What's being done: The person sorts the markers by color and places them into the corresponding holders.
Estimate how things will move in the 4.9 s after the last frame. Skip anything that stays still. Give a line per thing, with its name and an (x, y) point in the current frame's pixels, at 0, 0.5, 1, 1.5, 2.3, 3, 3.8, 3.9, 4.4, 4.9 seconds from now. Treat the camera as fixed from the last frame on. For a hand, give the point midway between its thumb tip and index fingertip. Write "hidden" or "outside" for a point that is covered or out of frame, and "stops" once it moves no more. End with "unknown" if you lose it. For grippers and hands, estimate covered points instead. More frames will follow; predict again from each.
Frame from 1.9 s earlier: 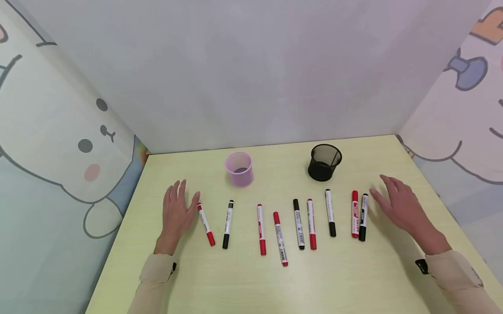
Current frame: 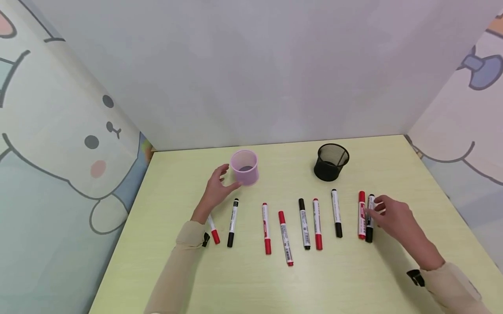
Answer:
white marker with black cap: (370, 218) (370, 218) (369, 218) (371, 218) (374, 211) (364, 196) (345, 180) (343, 178) (331, 170) (318, 165)
left hand: (234, 175) (239, 172) (241, 171) stops
right hand: (375, 211) (374, 213) (374, 212) (376, 212) (378, 205) (369, 190) (352, 175) (349, 173) (337, 166) (324, 161)

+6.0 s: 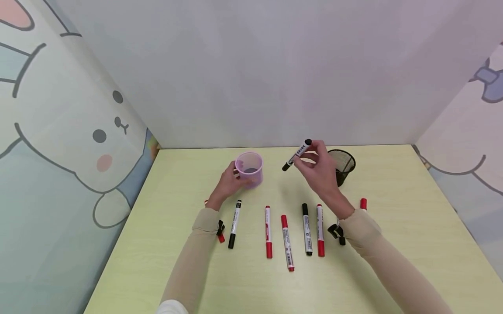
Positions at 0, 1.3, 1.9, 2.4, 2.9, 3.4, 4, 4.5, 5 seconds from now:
white marker with black cap: (297, 155) (264, 151) (255, 158) (250, 162) (245, 165) (246, 155) (245, 161) stops
right hand: (302, 153) (265, 149) (255, 157) (248, 163) (241, 167) (242, 169) (251, 169) (264, 169) (274, 175)

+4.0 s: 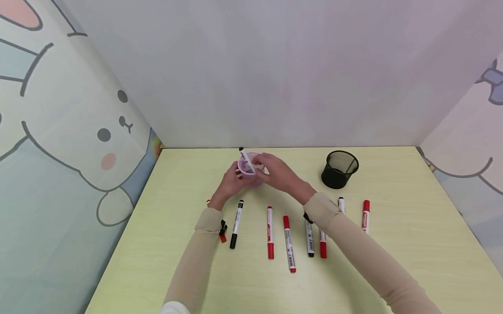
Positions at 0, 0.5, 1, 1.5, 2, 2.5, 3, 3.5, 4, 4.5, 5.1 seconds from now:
white marker with black cap: (342, 207) (342, 207) (342, 207) (342, 207) (342, 207) (342, 207) (342, 207) (342, 207) (342, 207) (343, 222) (343, 221)
right hand: (254, 169) (267, 170) (277, 175) (287, 181) (303, 188) (320, 195) (335, 199) (345, 204) (346, 213) (345, 217) (344, 218)

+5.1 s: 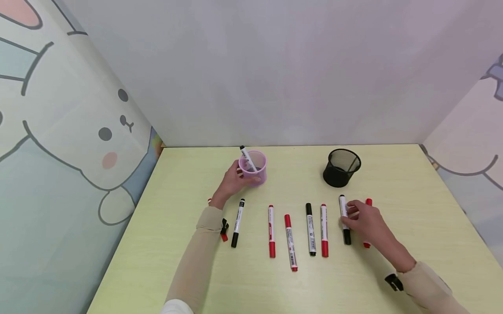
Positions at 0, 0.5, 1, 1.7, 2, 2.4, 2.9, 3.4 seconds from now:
white marker with black cap: (345, 220) (346, 215) (340, 204) (329, 190) (324, 183) (315, 174) (307, 166) (297, 159)
right hand: (346, 217) (347, 212) (342, 201) (332, 187) (327, 181) (320, 172) (310, 165) (301, 158)

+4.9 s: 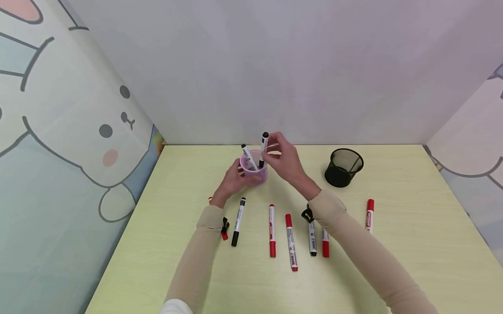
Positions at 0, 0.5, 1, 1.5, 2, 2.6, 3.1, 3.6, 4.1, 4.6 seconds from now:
white marker with black cap: (263, 150) (257, 154) (250, 159) stops
right hand: (265, 147) (257, 152) (249, 160) (246, 162) (249, 161) (251, 160) (252, 167) (250, 179) (249, 188) (247, 199)

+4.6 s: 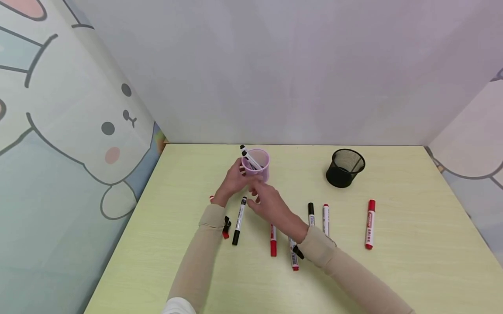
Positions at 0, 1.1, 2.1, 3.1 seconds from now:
white marker with black cap and black label band: (240, 221) (240, 220) (249, 221) (258, 219)
right hand: (248, 199) (242, 211) (245, 214) (255, 207)

